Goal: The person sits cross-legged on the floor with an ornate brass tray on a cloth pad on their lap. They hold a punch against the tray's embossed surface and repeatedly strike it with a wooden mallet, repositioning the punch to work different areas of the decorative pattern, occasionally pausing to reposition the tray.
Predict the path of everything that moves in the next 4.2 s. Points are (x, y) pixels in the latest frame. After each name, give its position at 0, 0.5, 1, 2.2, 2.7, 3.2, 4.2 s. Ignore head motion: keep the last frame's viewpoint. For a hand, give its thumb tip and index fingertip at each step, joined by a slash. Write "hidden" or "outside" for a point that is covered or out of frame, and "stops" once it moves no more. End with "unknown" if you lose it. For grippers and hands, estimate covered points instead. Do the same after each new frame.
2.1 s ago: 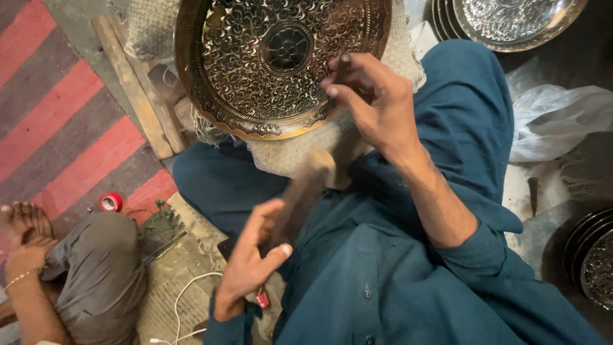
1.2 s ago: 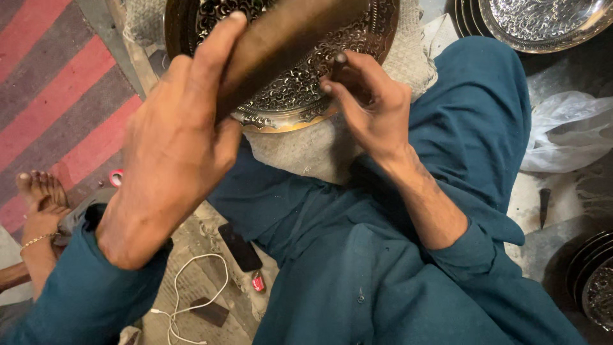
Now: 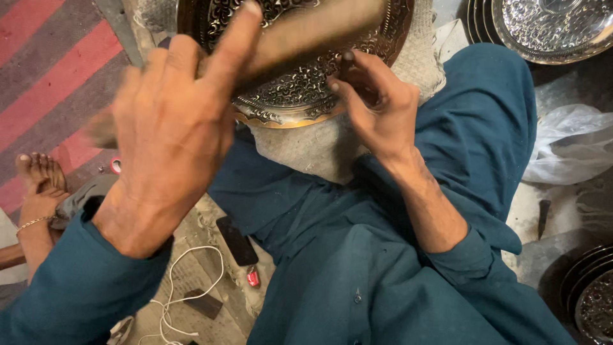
wooden mallet stick: (235, 69) (219, 83) (235, 69) (244, 88) (236, 97) (238, 87) (233, 74)
left hand: (215, 86)/(253, 11) (210, 81)/(249, 11) (217, 98)/(251, 8) (221, 110)/(253, 41) (220, 107)/(249, 35) (216, 101)/(245, 34) (220, 106)/(231, 25)
right hand: (341, 82)/(350, 57) (341, 83)/(348, 58) (341, 77)/(350, 53) (348, 77)/(362, 51) (347, 77)/(360, 61) (347, 76)/(358, 56) (345, 78)/(346, 56)

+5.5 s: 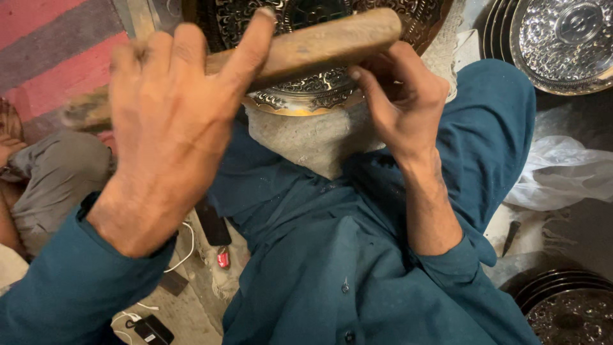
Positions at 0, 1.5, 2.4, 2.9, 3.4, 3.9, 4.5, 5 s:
wooden mallet stick: (235, 69) (227, 67) (246, 58) (240, 70) (248, 57) (233, 69) (243, 50) (244, 63)
left hand: (210, 75)/(257, 14) (204, 63)/outside (228, 98)/(245, 14) (216, 85)/(248, 24) (207, 78)/(248, 14) (214, 87)/(247, 8) (216, 86)/(240, 5) (213, 102)/(236, 20)
right hand: (357, 69)/(374, 47) (357, 68)/(370, 48) (369, 64)/(384, 34) (364, 64)/(381, 37) (366, 68)/(378, 39) (362, 67)/(373, 47) (360, 63)/(374, 36) (374, 61)/(390, 31)

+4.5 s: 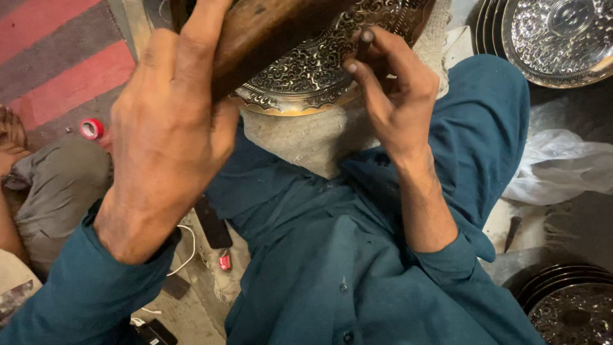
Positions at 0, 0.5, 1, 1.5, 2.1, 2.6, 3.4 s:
wooden mallet stick: (235, 53) (236, 65) (254, 64) (255, 64) (251, 60) (223, 72) (237, 46)
small metal punch: (364, 46) (382, 41) (378, 43) (376, 42) (373, 44) (369, 45) (364, 46)
left hand: (210, 89)/(230, 8) (208, 104)/(226, 23) (233, 105)/(238, 25) (211, 86)/(247, 22) (196, 87)/(240, 23) (194, 89)/(236, 20) (195, 87)/(224, 11)
right hand: (354, 62)/(366, 36) (367, 60)/(381, 30) (366, 58)/(382, 30) (363, 58)/(381, 32) (361, 61)/(376, 41) (361, 63)/(373, 37) (356, 62)/(368, 35)

